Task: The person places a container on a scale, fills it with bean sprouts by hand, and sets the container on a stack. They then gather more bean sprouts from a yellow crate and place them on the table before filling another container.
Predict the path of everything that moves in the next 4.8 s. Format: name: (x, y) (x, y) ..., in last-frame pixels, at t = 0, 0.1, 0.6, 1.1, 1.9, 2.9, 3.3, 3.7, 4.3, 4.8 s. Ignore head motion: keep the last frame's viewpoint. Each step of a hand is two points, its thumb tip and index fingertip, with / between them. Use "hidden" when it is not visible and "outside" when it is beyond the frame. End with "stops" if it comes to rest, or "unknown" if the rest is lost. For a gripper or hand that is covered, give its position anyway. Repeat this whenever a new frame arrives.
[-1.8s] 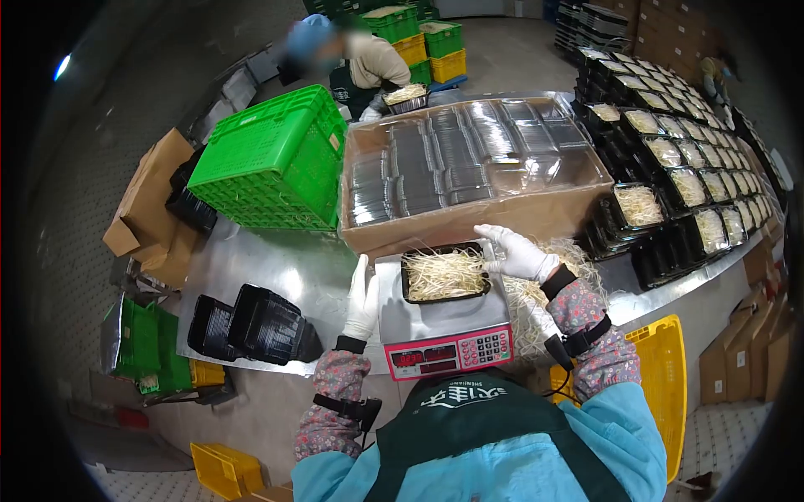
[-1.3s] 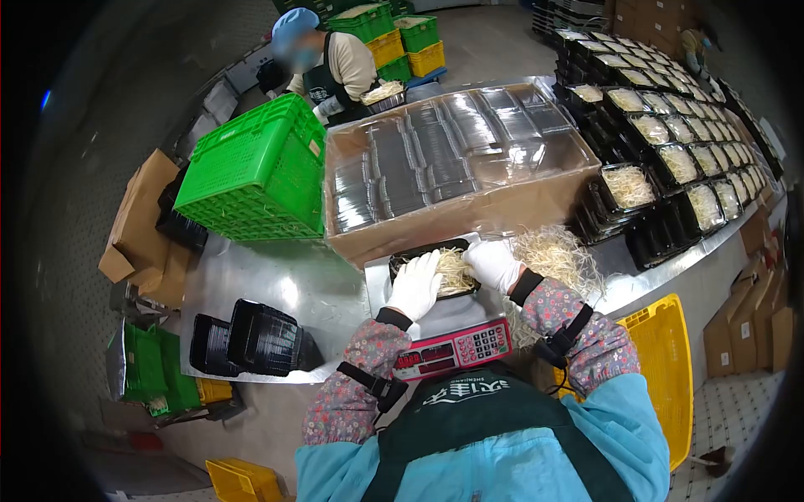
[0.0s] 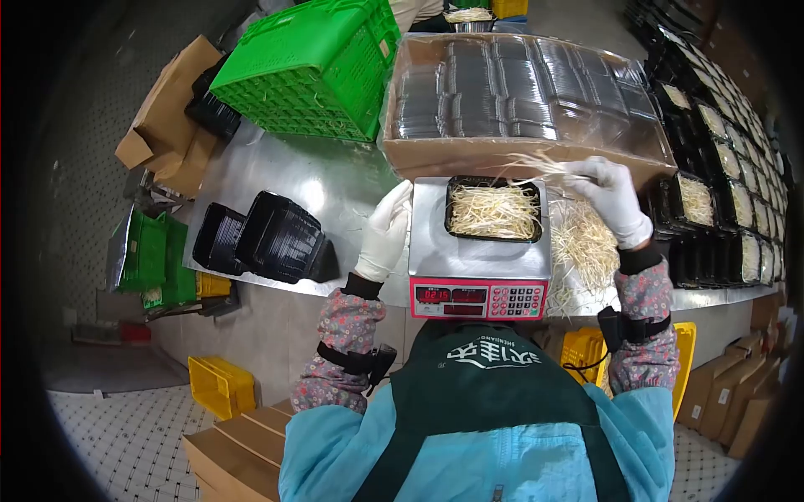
black plastic tray: (494, 211) (494, 211) (494, 211) (494, 211) (494, 211) (494, 211) (494, 211) (494, 211) (460, 222) (495, 210)
few bean sprout strands: (540, 167) (495, 178) hidden hidden hidden hidden hidden hidden hidden hidden
left hand: (403, 214)/(406, 184) (409, 215)/(411, 186) (440, 212)/(427, 180) (479, 212)/(478, 192) (509, 228)/(506, 192) (469, 227)/(446, 185) (470, 211)/(465, 177) (490, 210)/(489, 188) (454, 220)/(452, 199) (486, 209)/(484, 185)
right hand: (570, 180)/(565, 170) (527, 191)/(524, 180) (508, 211)/(517, 169) (501, 231)/(498, 200) (531, 232)/(537, 205) (523, 212)/(526, 203) (512, 206)/(518, 181) (486, 209)/(496, 189) (514, 221)/(516, 191) (598, 241)/(605, 232)

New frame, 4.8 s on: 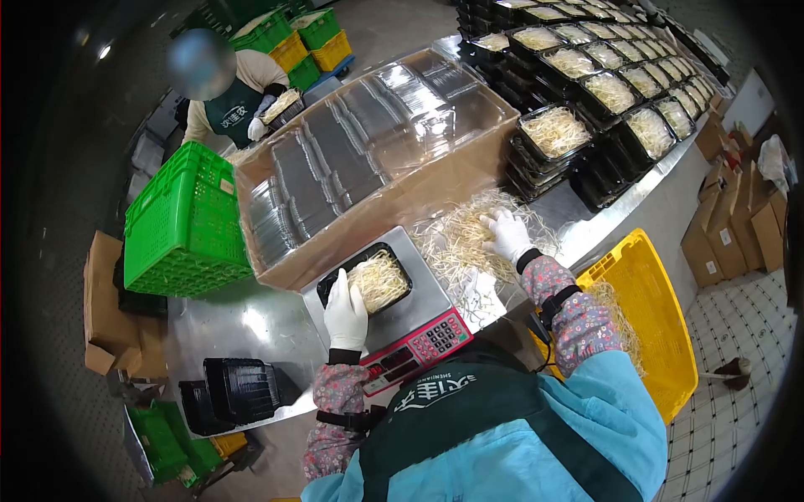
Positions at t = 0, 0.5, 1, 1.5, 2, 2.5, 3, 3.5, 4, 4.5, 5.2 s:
handful of bean sprouts: hidden hidden hidden hidden hidden hidden hidden hidden (464, 236) (485, 216) (485, 230)
left hand: (352, 291)/(341, 272) (329, 293)/(314, 269) (335, 284)/(325, 256) (251, 354)/(243, 337) (332, 308)/(312, 290) (353, 309)/(340, 289) (364, 296)/(349, 269) (369, 291)/(354, 266) (349, 311)/(338, 289) (406, 306)/(385, 268) (482, 273)/(464, 215)
right hand: (484, 236)/(487, 224) (495, 242)/(497, 217) (497, 240)/(502, 232) (501, 225)/(505, 219) (357, 288)/(344, 262) (366, 309)/(341, 274) (350, 294)/(350, 263) (357, 284)/(361, 258) (490, 260)/(483, 211) (514, 241)/(493, 188) (517, 251)/(492, 200)

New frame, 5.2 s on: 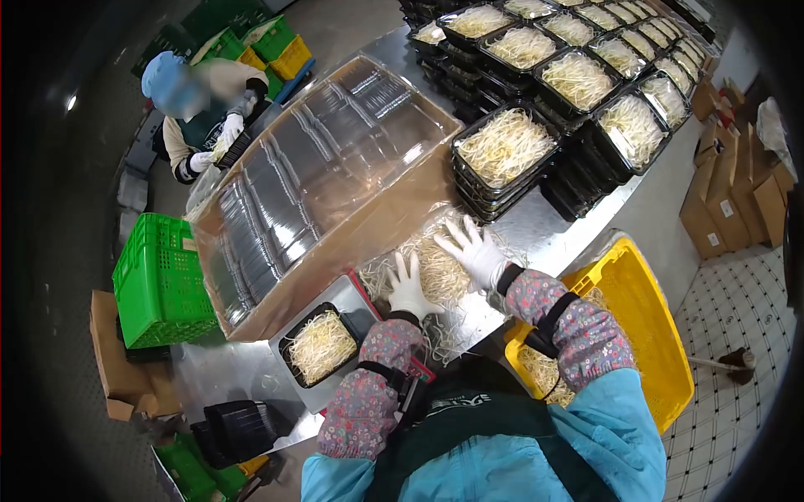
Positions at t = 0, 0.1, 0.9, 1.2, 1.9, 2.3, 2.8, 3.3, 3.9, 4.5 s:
handful of bean sprouts: (437, 266) (435, 258) (478, 255) (474, 269) (486, 267) (474, 272) (455, 277) (450, 283) (445, 288) (362, 397)
left hand: (439, 311)/(412, 252) (430, 297)/(407, 239) (443, 309)/(452, 288) (458, 321)/(452, 272) (450, 284)/(445, 275) (446, 288)/(443, 268) (432, 359)/(426, 334) (397, 417)/(393, 396) (374, 441)/(378, 428) (287, 374)/(262, 358)
right hand: (475, 286)/(437, 235) (472, 274)/(438, 218) (500, 245)/(495, 229) (502, 283)/(508, 225) (518, 262)/(522, 259) (494, 257)/(498, 245) (479, 280)/(482, 245) (468, 269)/(475, 243) (470, 255)/(472, 247) (303, 356)/(302, 346)

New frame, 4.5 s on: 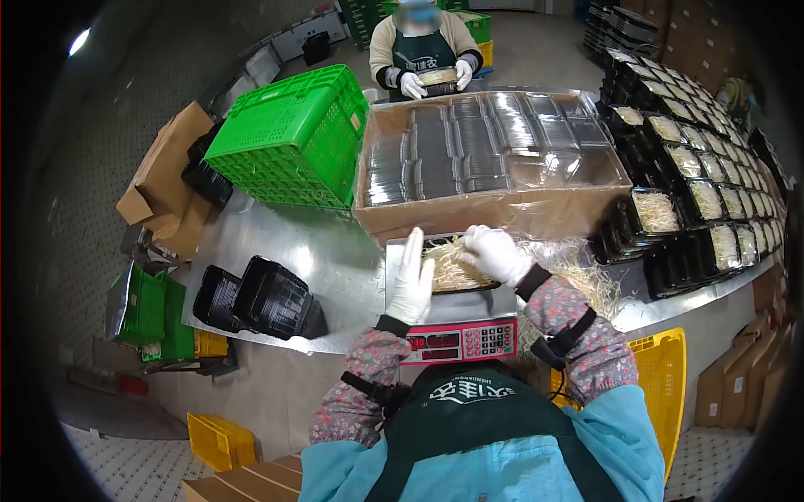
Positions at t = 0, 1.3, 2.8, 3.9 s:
clear plastic lid: hidden hidden (548, 165) (464, 259)
left hand: (430, 265)/(421, 235) (471, 274)/(472, 244) (463, 277)/(457, 244) (454, 251)/(452, 241)
right hand: (462, 257)/(466, 249) (550, 252)/(550, 252) (515, 163)/(520, 159) (504, 243)/(500, 237)

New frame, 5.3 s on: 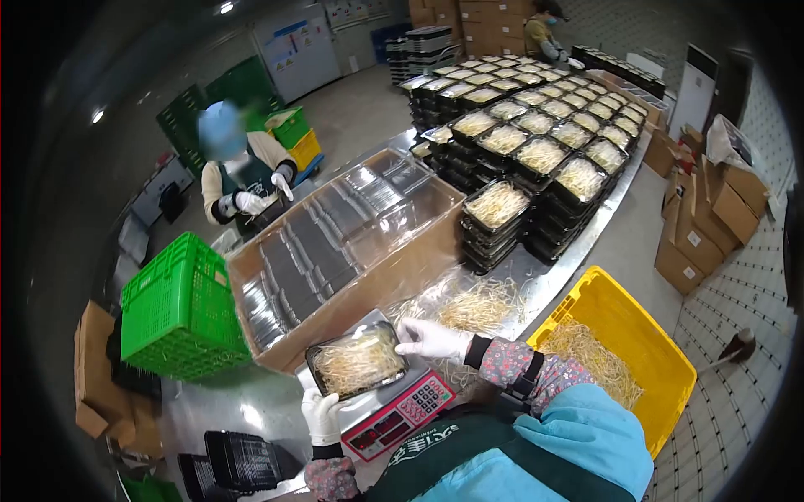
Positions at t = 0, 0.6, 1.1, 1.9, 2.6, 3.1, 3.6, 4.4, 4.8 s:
black plastic tray: (357, 360) (500, 184) stops
black plastic tray: (241, 459) (241, 459) (241, 459) (243, 460) (367, 351) (349, 362) (345, 363) stops
clear plastic lid: (357, 354) (500, 181) stops
handful of bean sprouts: (477, 309) (477, 309) (477, 309) (465, 279) (365, 327) (347, 364) stops
left hand: (334, 394)/(325, 392) (371, 345)/(374, 333) (332, 382)/(332, 373) (247, 478)/(236, 474) (365, 385)/(369, 377) (345, 398)/(339, 387) (337, 385)/(333, 374) (442, 376)/(419, 336) (470, 362)/(465, 319)
right hand: (397, 349)/(402, 339) (516, 186)/(521, 191) (501, 275)/(513, 258) (467, 287)/(461, 268) (373, 342)/(357, 312) (393, 327)/(385, 311) (348, 378)/(334, 371) (473, 333)/(466, 327) (489, 312)/(494, 295)

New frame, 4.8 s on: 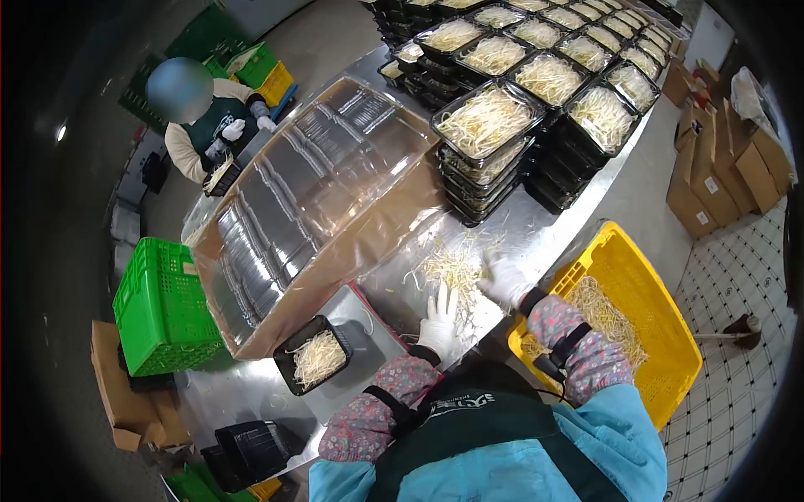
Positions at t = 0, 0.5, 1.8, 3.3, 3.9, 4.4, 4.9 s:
black plastic tray: (312, 355) (312, 355) (312, 355) (312, 355) (308, 358) (299, 368) (299, 368)
small bunch of bean sprouts: (455, 270) (455, 295) (462, 269) (466, 268) (472, 264) (366, 284) (299, 355)
left hand: (458, 339)/(451, 289) (431, 261)/(421, 237) (446, 300)/(451, 288) (456, 311)/(452, 287) (284, 394)/(270, 382) (265, 421)/(250, 413) (298, 371)/(283, 355)
right hand: (480, 281)/(487, 256) (440, 243)/(443, 231) (492, 248)/(491, 241) (488, 287)/(495, 248) (499, 272)/(494, 247) (382, 304)/(364, 272) (316, 370)/(300, 344)

